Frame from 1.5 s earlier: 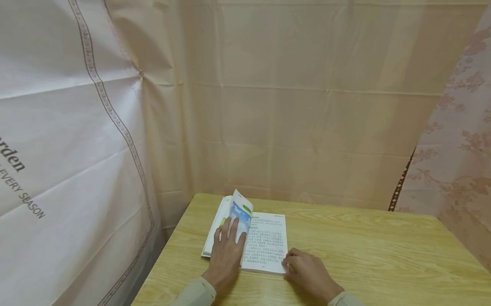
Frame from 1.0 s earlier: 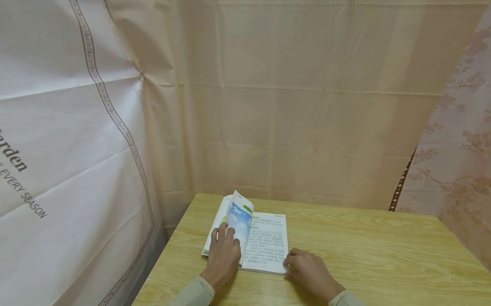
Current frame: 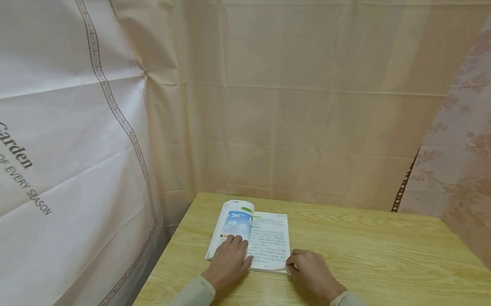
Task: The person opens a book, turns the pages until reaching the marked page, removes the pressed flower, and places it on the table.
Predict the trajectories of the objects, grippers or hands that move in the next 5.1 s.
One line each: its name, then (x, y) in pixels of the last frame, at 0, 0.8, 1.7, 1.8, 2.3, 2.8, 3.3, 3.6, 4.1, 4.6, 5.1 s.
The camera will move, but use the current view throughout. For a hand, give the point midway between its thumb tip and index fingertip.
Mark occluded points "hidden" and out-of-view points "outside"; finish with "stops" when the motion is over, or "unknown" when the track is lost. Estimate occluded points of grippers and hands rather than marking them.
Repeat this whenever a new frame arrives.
left hand: (249, 252) (254, 258) (244, 237) (243, 236) (240, 237) (241, 246) (247, 252) (253, 259) (252, 256) (248, 242) (245, 236)
right hand: (288, 268) (287, 260) (286, 266) (286, 266) (285, 271) (285, 272) (287, 267) (287, 266) (285, 254) (287, 261) (284, 269)

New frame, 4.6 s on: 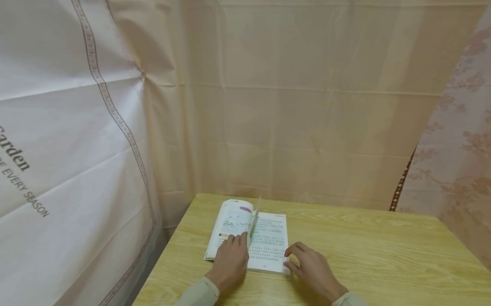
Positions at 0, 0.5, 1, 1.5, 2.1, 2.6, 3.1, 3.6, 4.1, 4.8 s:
left hand: (247, 243) (243, 236) (240, 246) (240, 246) (253, 260) (253, 259) (248, 247) (247, 235) (238, 240) (246, 251)
right hand: (286, 261) (283, 269) (284, 271) (285, 269) (286, 265) (285, 261) (285, 254) (284, 264) stops

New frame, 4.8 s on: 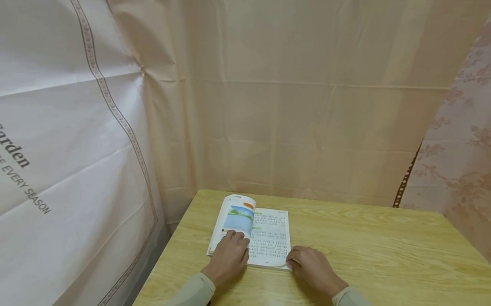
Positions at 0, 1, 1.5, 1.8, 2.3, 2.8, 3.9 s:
left hand: (247, 248) (256, 257) (254, 252) (249, 245) (245, 233) (243, 230) (248, 248)
right hand: (288, 264) (289, 261) (288, 251) (287, 252) (286, 268) stops

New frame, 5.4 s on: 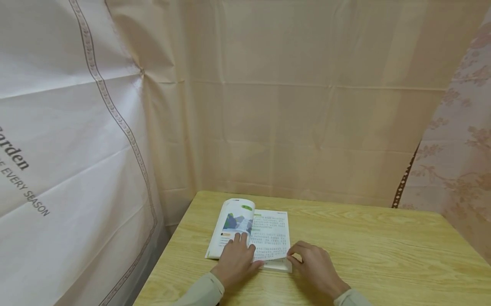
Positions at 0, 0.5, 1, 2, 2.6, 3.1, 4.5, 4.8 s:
left hand: (256, 258) (250, 244) (246, 233) (248, 249) (256, 259) (252, 255) (240, 245) (243, 244)
right hand: (289, 259) (288, 257) (289, 271) (288, 264) (289, 264) (288, 254) (288, 266) (288, 263)

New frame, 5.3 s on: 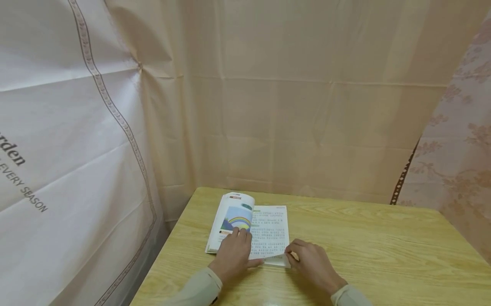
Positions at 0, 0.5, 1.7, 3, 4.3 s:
left hand: (255, 251) (251, 245) (241, 236) stops
right hand: (286, 256) (285, 245) (286, 256) (270, 243) (269, 237)

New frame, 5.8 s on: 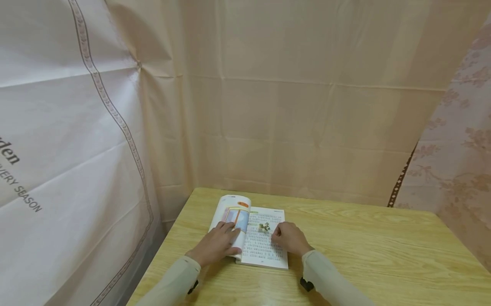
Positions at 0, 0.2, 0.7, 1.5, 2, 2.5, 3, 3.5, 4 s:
pressed flower: (265, 228) (267, 228) (270, 226) (278, 224) (286, 224) (296, 223) (308, 225) (318, 228) (325, 231)
right hand: (275, 238) (276, 238) (280, 237) (287, 235) (296, 235) (305, 235) (316, 236) (326, 239) (334, 245)

